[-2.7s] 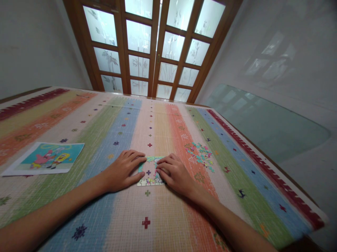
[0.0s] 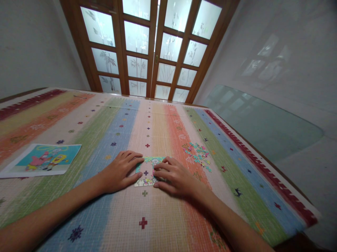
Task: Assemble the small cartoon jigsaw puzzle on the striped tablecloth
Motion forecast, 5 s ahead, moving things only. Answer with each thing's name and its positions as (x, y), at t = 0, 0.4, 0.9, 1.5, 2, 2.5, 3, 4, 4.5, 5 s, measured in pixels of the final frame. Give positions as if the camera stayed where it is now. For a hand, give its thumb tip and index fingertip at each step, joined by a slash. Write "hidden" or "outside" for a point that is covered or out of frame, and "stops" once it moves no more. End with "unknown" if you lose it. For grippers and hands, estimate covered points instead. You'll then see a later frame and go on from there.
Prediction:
small multicolored jigsaw piece: hidden hidden hidden (190, 153) (190, 154) (191, 158) (169, 168) (153, 171) (151, 168) (151, 168)
right hand: (153, 187)/(152, 180) (153, 186)/(153, 179) (185, 152)/(183, 151) (192, 156)/(189, 153) (192, 156)/(190, 156) (191, 159)/(193, 158) (170, 166)/(168, 168) (155, 184)/(152, 178) (154, 181)/(149, 172) (152, 182)/(149, 170)

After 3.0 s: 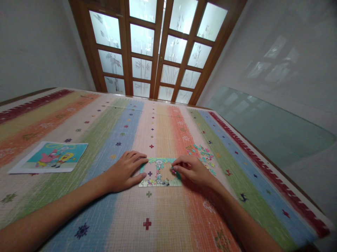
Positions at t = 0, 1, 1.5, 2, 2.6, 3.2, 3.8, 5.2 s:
small multicolored jigsaw piece: (173, 169) (157, 172) (155, 169) (155, 168) (153, 168) hidden hidden hidden
right hand: (174, 168)/(172, 169) (159, 185)/(156, 179) (158, 182)/(153, 172) (156, 183)/(153, 170) (154, 185)/(152, 170) (157, 188)/(158, 159) (182, 158)/(177, 150) (210, 154)/(203, 151)

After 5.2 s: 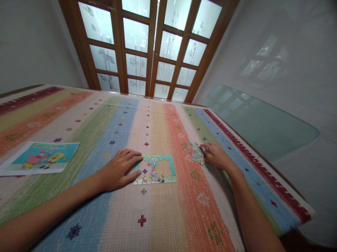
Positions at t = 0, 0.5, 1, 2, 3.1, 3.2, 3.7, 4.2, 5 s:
small patterned jigsaw piece: hidden hidden hidden (197, 145) (157, 165) (157, 165) (157, 167) (157, 170) (156, 172)
right hand: (204, 150)/(198, 148) (203, 149)/(197, 146) (202, 147)/(198, 147) (198, 145)/(197, 146) (159, 165)/(157, 167) (160, 165)/(157, 168) (159, 172)/(155, 167) (160, 174)/(155, 172) (159, 175)/(156, 174)

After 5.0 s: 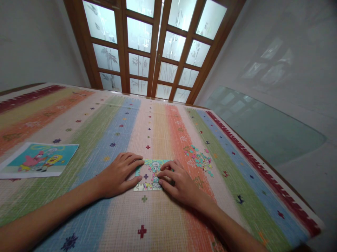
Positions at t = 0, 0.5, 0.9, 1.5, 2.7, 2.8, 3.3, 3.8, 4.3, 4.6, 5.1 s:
small colorful jigsaw piece: hidden hidden hidden hidden hidden hidden (201, 154) (202, 155) (177, 162) (162, 175) (161, 173)
right hand: (161, 180)/(157, 180) (159, 178)/(158, 180) (160, 177)/(159, 180) (162, 174)/(161, 178) (171, 167)/(169, 168) (175, 164)/(172, 165) (203, 154)/(200, 154) (204, 156)/(202, 156) (180, 164)/(179, 165) (169, 176)/(162, 179) (166, 175)/(160, 175)

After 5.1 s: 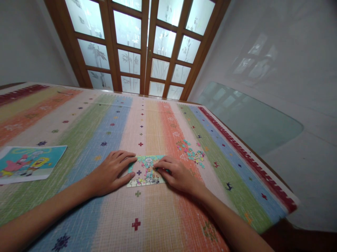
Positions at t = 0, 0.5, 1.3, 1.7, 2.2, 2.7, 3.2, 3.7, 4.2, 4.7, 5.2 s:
right hand: (159, 170)/(153, 171) (156, 170)/(151, 172) (156, 173)/(148, 173) (155, 172)/(148, 171) (155, 173)/(148, 172) (155, 175)/(147, 173) (154, 174)/(149, 173) (153, 177)/(147, 173) (151, 178)/(148, 175) stops

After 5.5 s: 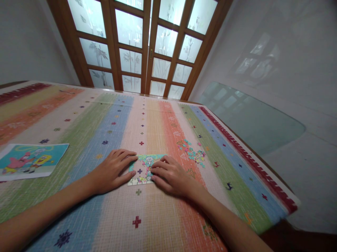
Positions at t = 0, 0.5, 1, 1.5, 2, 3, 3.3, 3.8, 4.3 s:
small turquoise jigsaw piece: hidden hidden hidden (184, 146) (177, 149) (143, 162) (141, 164) stops
right hand: (152, 178)/(148, 176) (191, 144)/(188, 143) (197, 147)/(193, 143) (186, 147)/(183, 146) (177, 150)/(179, 150) (146, 164)/(144, 164) (145, 167)/(141, 168) stops

